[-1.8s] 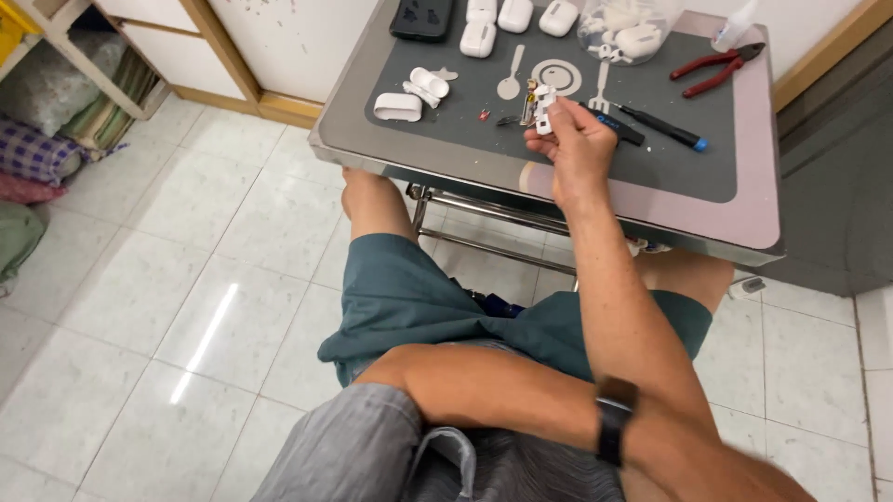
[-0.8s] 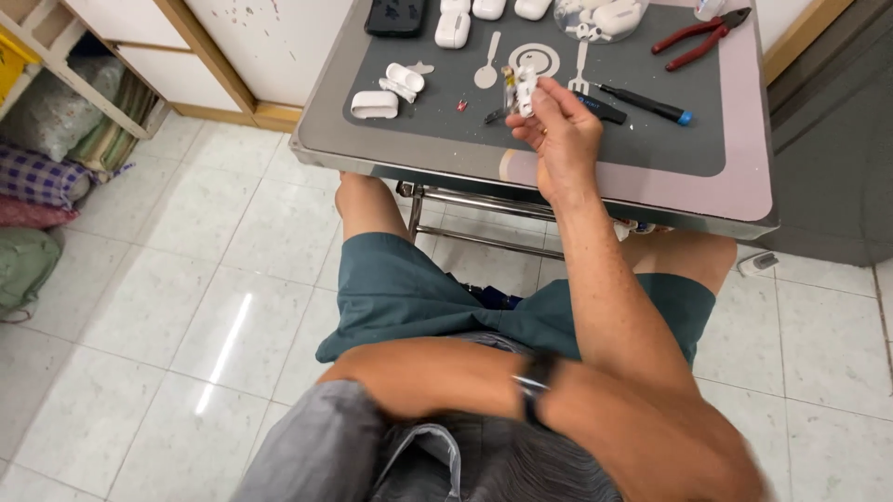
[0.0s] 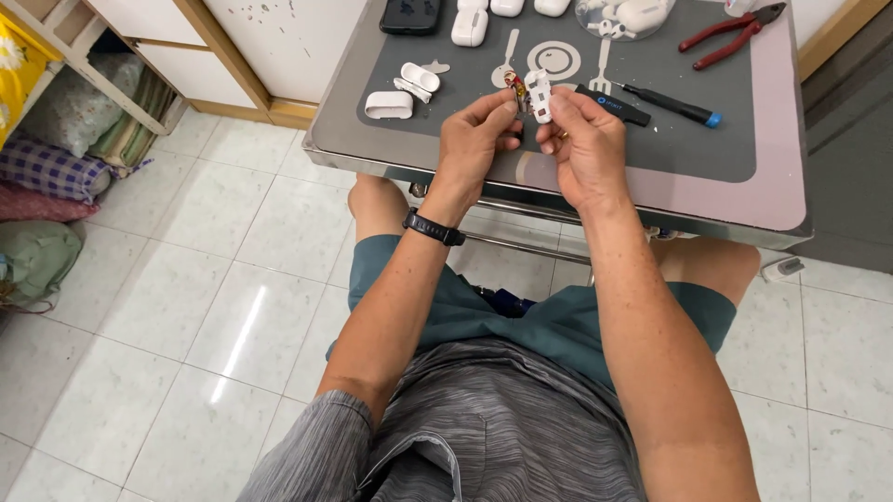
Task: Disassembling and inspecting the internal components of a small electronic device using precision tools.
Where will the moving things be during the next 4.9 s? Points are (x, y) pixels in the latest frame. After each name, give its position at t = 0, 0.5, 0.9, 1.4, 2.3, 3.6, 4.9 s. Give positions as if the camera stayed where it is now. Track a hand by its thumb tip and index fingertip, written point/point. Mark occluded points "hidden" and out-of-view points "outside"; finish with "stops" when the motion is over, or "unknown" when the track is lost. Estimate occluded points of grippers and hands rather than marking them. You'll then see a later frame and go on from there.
right hand: (551, 100)/(548, 90) (545, 106)/(546, 92) (539, 110)/(539, 94) (536, 111)/(536, 96) (530, 114)/(538, 86) (536, 115)/(532, 87) (535, 122)/(528, 107)

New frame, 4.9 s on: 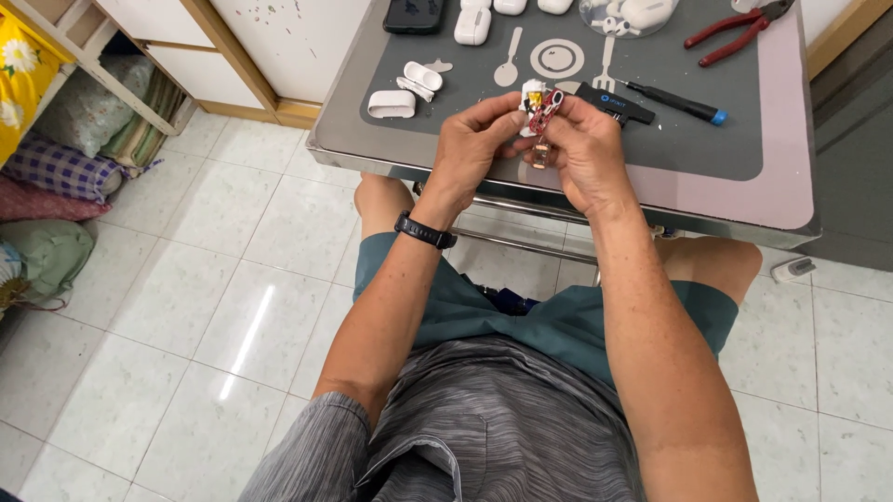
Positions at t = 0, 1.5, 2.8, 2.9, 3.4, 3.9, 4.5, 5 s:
white earbud case inner frame with red circuit board: (539, 109) (521, 106) (538, 116) (539, 116) (548, 120) (532, 129) (534, 125) (525, 130)
left hand: (520, 113)/(526, 98) (510, 120)/(508, 84) (521, 89)/(539, 100) (523, 86)/(541, 102) (533, 115)/(542, 120) (522, 122)/(527, 113) (520, 125)/(530, 116) (507, 132)/(526, 121)
right hand: (538, 118)/(531, 104) (521, 130)/(540, 89) (536, 130)/(545, 110) (537, 129)/(546, 112) (532, 132)/(536, 117) (526, 142)/(530, 120) (530, 136)/(531, 107) (518, 147)/(524, 117)

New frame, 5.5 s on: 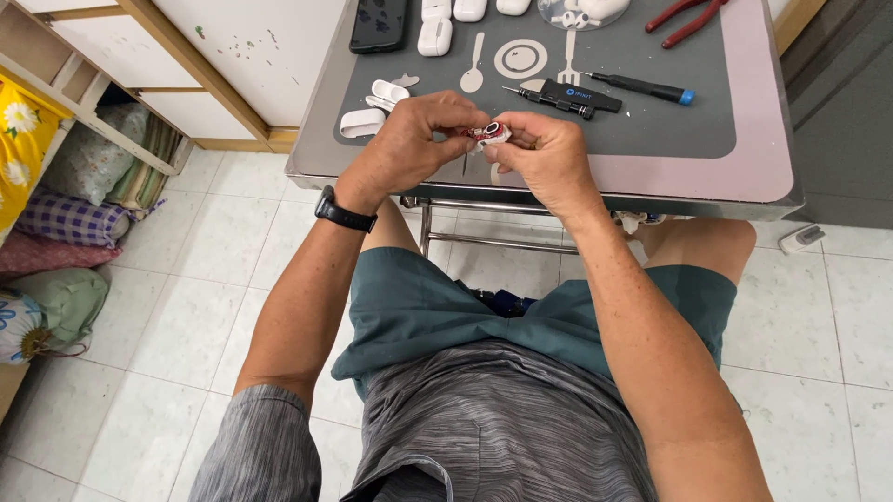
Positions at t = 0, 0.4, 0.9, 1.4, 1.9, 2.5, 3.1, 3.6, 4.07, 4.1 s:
left hand: (474, 146)/(495, 125) (476, 145)/(493, 136) (474, 144)/(493, 139) (493, 145)/(506, 129) (494, 133)/(502, 125) (493, 139)/(483, 144) (475, 157)/(487, 142) (475, 151)/(488, 128) (478, 164)/(485, 116) (479, 162)/(486, 117)
right hand: (485, 152)/(490, 121) (486, 153)/(483, 129) (485, 152)/(484, 128) (486, 150)/(484, 134) (488, 150)/(486, 127) (489, 151)/(491, 126) (486, 166)/(488, 124) (487, 157)/(492, 121) (501, 138)/(506, 112) (502, 138)/(506, 112)

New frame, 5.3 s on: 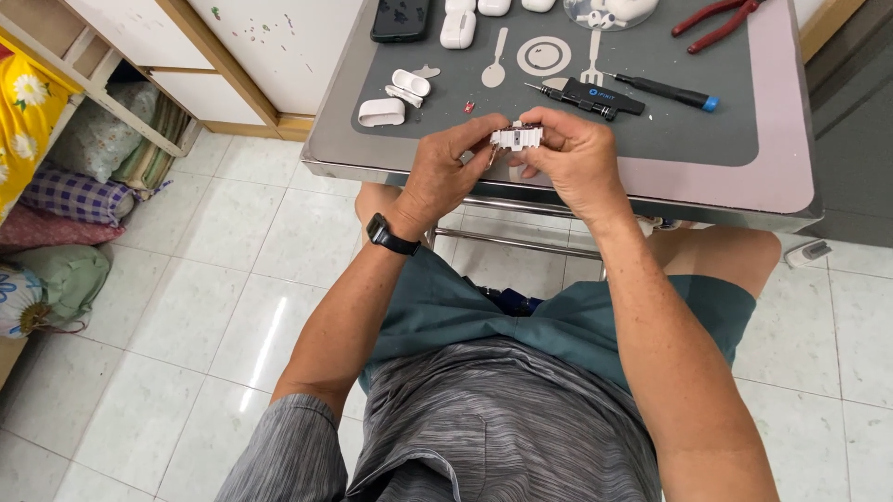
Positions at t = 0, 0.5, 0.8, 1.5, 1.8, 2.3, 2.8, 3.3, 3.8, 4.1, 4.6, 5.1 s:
left hand: (499, 150)/(507, 121) (487, 146)/(481, 129) (491, 142)/(488, 126) (514, 150)/(520, 130) (520, 149)/(523, 135) (520, 153)/(519, 139) (520, 150)/(526, 132) (512, 147)/(509, 124) (512, 160)/(510, 117) (504, 157)/(506, 112) (499, 164)/(505, 138) (501, 163)/(508, 139)
right hand: (516, 156)/(521, 114) (517, 149)/(524, 111) (512, 149)/(524, 113) (515, 148)/(523, 116) (517, 150)/(523, 120) (518, 151)/(528, 120) (518, 157)/(527, 119) (512, 165)/(519, 125) (520, 155)/(521, 124) (517, 159)/(519, 119) (522, 155)/(511, 134) (520, 152)/(510, 140)

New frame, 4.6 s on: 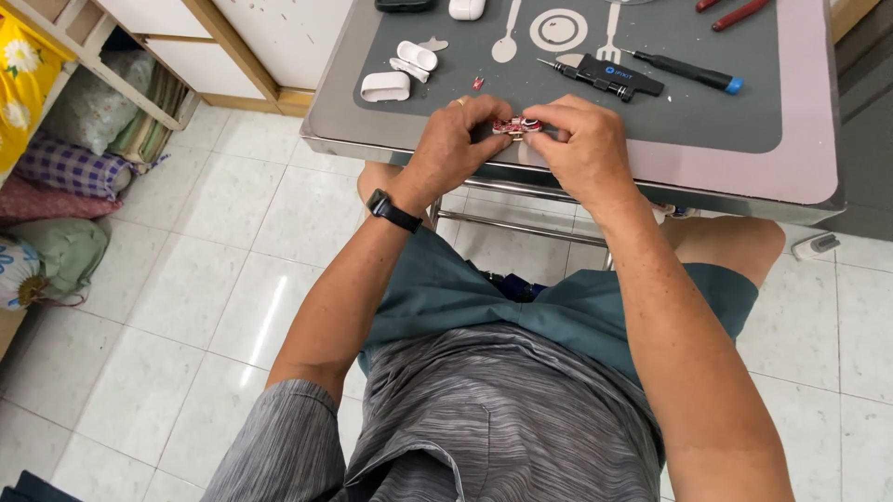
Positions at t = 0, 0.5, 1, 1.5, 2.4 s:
white earbud case inner frame with red circuit board: (516, 127) (516, 129) (525, 101) (540, 71) (515, 86)
left hand: (508, 144)/(515, 117) (510, 143)/(518, 118) (515, 113)/(521, 100) (533, 80)/(530, 56) (519, 91)/(516, 74)
right hand: (532, 136)/(522, 113) (531, 133)/(521, 119) (542, 104)/(533, 93) (561, 65)/(564, 69) (607, 59)/(624, 46)

